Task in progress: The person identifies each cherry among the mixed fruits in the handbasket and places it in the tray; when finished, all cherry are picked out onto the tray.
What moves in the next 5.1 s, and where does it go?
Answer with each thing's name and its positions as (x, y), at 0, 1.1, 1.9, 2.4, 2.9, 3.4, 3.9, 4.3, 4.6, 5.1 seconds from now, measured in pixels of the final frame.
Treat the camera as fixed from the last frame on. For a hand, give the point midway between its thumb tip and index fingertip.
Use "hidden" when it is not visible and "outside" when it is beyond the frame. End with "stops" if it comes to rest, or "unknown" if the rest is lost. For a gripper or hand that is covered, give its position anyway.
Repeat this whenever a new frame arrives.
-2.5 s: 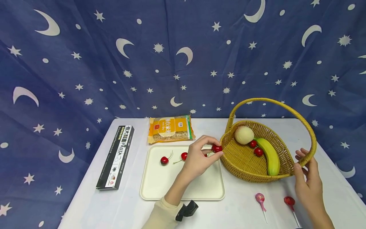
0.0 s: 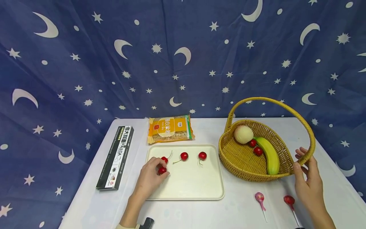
left hand: (167, 171) (167, 171) (178, 165) (205, 161) (231, 156) (251, 153) (257, 150) (263, 151) (264, 152) (257, 159)

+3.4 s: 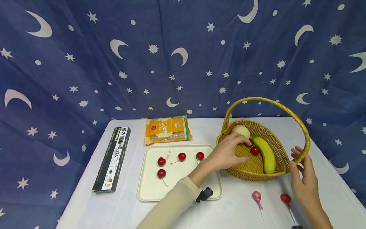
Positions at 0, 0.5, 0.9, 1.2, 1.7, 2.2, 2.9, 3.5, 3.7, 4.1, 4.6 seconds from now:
red cherry: (254, 150) (254, 150) (254, 150) (257, 151) (254, 154) (255, 152) (251, 147) (241, 146) (234, 148) (221, 149) (198, 152)
left hand: (248, 153) (254, 149) (259, 150) (261, 151) (254, 158) (256, 155) (255, 149) (245, 148) (238, 149) (225, 152) (202, 153)

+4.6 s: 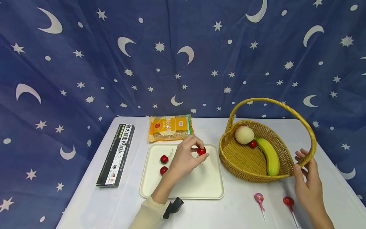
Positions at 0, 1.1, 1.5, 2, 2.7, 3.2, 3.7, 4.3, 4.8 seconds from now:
red cherry: (201, 151) (182, 164) (182, 166) stops
left hand: (205, 152) (186, 165) (185, 167) (188, 160) (223, 147) (255, 152) (263, 153) (262, 153) (256, 151)

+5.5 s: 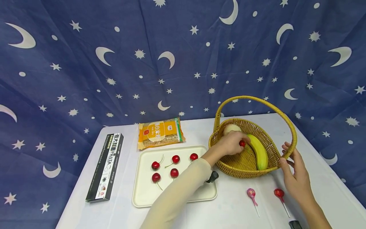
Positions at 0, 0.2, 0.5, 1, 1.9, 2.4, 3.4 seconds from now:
red cherry: (242, 144) (243, 145) (244, 146) (238, 147) (200, 153) (191, 158) (193, 172)
left hand: (245, 145) (248, 146) (248, 147) (243, 149) (203, 155) (194, 159) (197, 174)

